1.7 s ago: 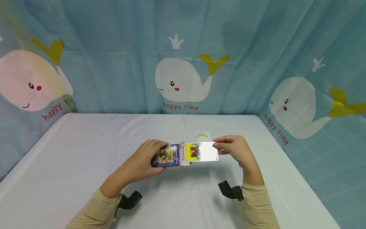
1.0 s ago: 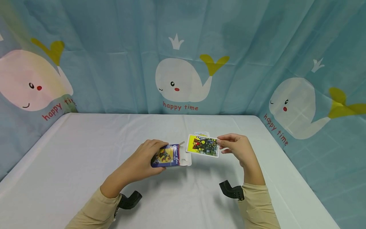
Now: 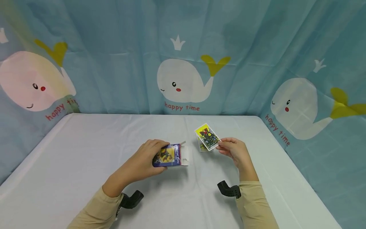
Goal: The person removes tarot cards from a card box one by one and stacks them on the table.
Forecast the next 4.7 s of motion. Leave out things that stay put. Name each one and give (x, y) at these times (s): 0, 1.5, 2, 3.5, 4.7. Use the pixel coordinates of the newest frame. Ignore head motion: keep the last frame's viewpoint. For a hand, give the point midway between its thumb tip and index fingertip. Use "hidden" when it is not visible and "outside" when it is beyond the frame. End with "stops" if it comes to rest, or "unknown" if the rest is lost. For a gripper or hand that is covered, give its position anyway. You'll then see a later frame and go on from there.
right hand: (217, 142) (210, 148) (209, 150) (203, 144) (183, 150)

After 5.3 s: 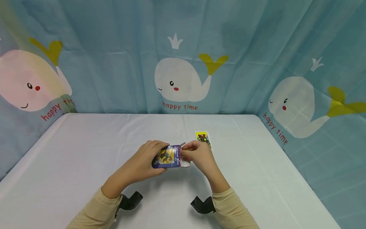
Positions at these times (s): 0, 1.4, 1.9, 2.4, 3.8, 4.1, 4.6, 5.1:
yellow tarot card with red-robed figure: hidden (183, 157) (187, 156) (199, 153) (206, 142) (206, 140) stops
right hand: (177, 152) (183, 150) (194, 148) (206, 145) (217, 139) (217, 139) (214, 143) (210, 144)

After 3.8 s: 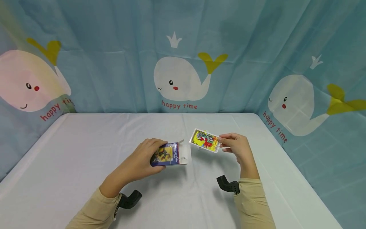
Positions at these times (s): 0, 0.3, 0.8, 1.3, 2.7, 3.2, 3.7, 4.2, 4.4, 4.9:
right hand: (217, 138) (216, 138) (214, 142) (210, 143) (207, 146) (207, 147) (205, 142) (199, 142) (200, 141) (200, 140)

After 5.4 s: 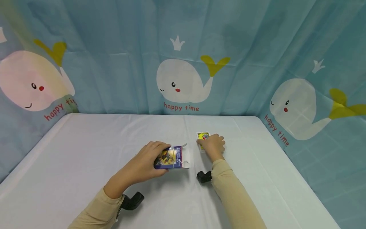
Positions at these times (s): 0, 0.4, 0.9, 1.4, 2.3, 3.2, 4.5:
purple tarot card box: (169, 158) (168, 157) (168, 158) (167, 157) (166, 156) (156, 146) (153, 141)
left hand: (165, 159) (165, 159) (164, 159) (164, 159) (163, 158) (152, 149) (147, 145)
right hand: (203, 140) (202, 138) (200, 142) (199, 143) (200, 141) (203, 146) (209, 149)

